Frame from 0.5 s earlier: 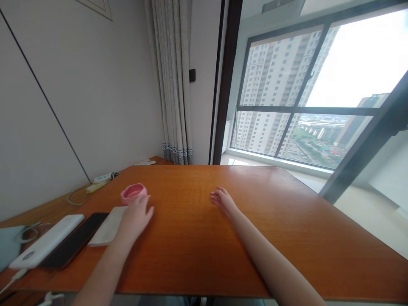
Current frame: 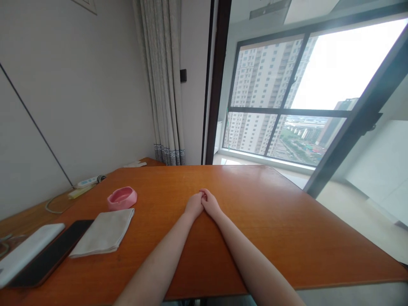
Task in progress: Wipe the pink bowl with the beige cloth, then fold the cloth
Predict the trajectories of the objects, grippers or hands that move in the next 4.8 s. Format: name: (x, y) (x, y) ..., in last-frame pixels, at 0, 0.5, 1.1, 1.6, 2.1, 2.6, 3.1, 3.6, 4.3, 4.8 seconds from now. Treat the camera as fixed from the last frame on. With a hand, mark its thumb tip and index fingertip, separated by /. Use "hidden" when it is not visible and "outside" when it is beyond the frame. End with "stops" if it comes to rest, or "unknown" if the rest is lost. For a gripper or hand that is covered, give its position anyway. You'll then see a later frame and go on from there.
beige cloth: (105, 232) (105, 232) (105, 232) (105, 232) (105, 232) (105, 232) (105, 232) (105, 232) (120, 232) (187, 187)
pink bowl: (122, 199) (122, 199) (122, 199) (122, 199) (127, 195) (198, 187) (198, 190) (197, 193) stops
left hand: (205, 199)/(207, 198) (203, 205)/(207, 203) (197, 204)/(199, 202) (133, 192)/(127, 192) (138, 196)/(134, 196) (201, 197)/(199, 197) (204, 199)/(202, 199) (119, 206)/(109, 200) (114, 222)/(102, 228) (181, 177)/(180, 176)
right hand: (204, 200)/(199, 192) (202, 202)/(197, 197) (201, 203)/(196, 195) (201, 203)/(197, 194) (200, 204)/(197, 199) (203, 192)/(206, 184) (200, 196)/(205, 187) (200, 196)/(205, 189) (200, 196)/(205, 189) (209, 183)/(199, 182)

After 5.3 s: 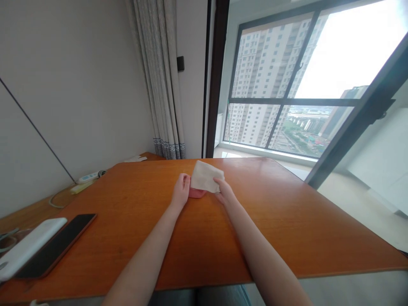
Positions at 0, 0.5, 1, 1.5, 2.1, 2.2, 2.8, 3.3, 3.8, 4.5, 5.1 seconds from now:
beige cloth: (207, 177) (197, 182) (199, 183) (196, 187) (200, 184) (202, 182) (195, 188) (197, 185) (195, 186) stops
pink bowl: (197, 190) (197, 189) (196, 187) (194, 184) (195, 181) (194, 180) (192, 183) stops
left hand: (189, 177)/(191, 178) (192, 186)/(195, 183) (192, 186)/(194, 181) (192, 184)/(191, 180) (193, 183)/(188, 178) (197, 185)/(188, 177) (188, 181)/(187, 176) (189, 182)/(184, 178) (185, 177)/(185, 177) (188, 181)/(186, 174) (187, 182)/(183, 177)
right hand: (214, 177)/(212, 172) (204, 186)/(199, 187) (195, 197)/(197, 191) (192, 198)/(194, 194) (199, 194)/(198, 193) (198, 193)/(198, 193) (198, 198)/(196, 196) (195, 195)/(192, 193) (197, 192)/(196, 194) (195, 197)/(193, 196) (194, 197)/(192, 195)

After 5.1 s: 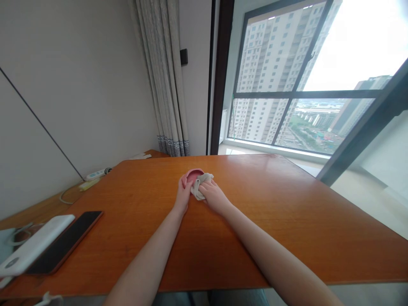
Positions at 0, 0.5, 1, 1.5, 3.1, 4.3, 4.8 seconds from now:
beige cloth: (201, 185) (203, 186) (201, 189) (202, 184) (202, 181) (209, 178) (213, 179)
pink bowl: (194, 178) (199, 180) (196, 182) (197, 178) hidden (203, 190) (208, 191)
right hand: (199, 195)/(198, 193) (202, 196)/(201, 193) (201, 198)/(197, 193) (201, 195)/(197, 191) (205, 192)/(198, 180) (213, 182)/(209, 176) (219, 182)/(214, 180)

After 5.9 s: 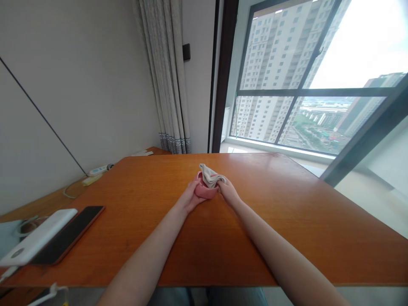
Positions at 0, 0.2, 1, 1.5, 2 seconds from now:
pink bowl: (205, 188) (201, 185) (198, 182) (209, 198) (192, 182)
left hand: (202, 180)/(202, 176) (204, 182)/(201, 173) (195, 176)/(198, 169) (203, 182)/(211, 185) (187, 175)/(191, 171)
right hand: (215, 182)/(210, 178) (214, 184)/(211, 181) (210, 183)/(206, 174) (217, 182)/(211, 182) (217, 180)/(215, 169)

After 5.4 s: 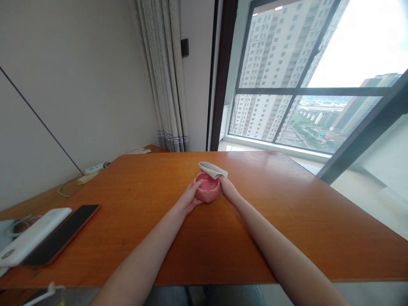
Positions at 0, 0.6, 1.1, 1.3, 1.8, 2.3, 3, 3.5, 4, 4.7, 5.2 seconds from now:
beige cloth: (213, 170) (211, 175) (215, 174) (214, 171) (217, 174) (220, 176) (221, 180) (221, 180) (220, 179) (219, 177) (218, 175)
pink bowl: (207, 188) (211, 192) (201, 181) (204, 183) (204, 183) (205, 182) (208, 181) (207, 181) (208, 186) (207, 187) (210, 189)
left hand: (203, 180)/(204, 179) (203, 179)/(211, 181) (200, 177)/(195, 174) (198, 176)/(200, 177) (197, 178)/(199, 174) (204, 180)/(198, 175) (203, 179)/(200, 179) (200, 177)/(205, 182) (201, 180)/(203, 183) (197, 176)/(204, 183) (201, 178)/(207, 182)

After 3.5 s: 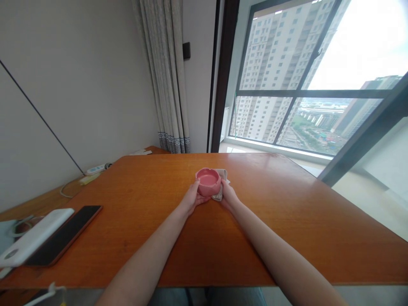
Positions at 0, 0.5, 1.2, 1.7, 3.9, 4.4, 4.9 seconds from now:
beige cloth: (222, 181) (221, 180) (220, 179) (219, 177) (207, 195) stops
pink bowl: (208, 183) (209, 188) (208, 188) (211, 190) (270, 176) (265, 178) (264, 179)
left hand: (201, 178)/(206, 184) (202, 181)/(204, 185) (198, 178)/(205, 185) (202, 180)/(208, 184) (209, 190)/(209, 191) (218, 213)/(219, 207) (215, 202)/(215, 203)

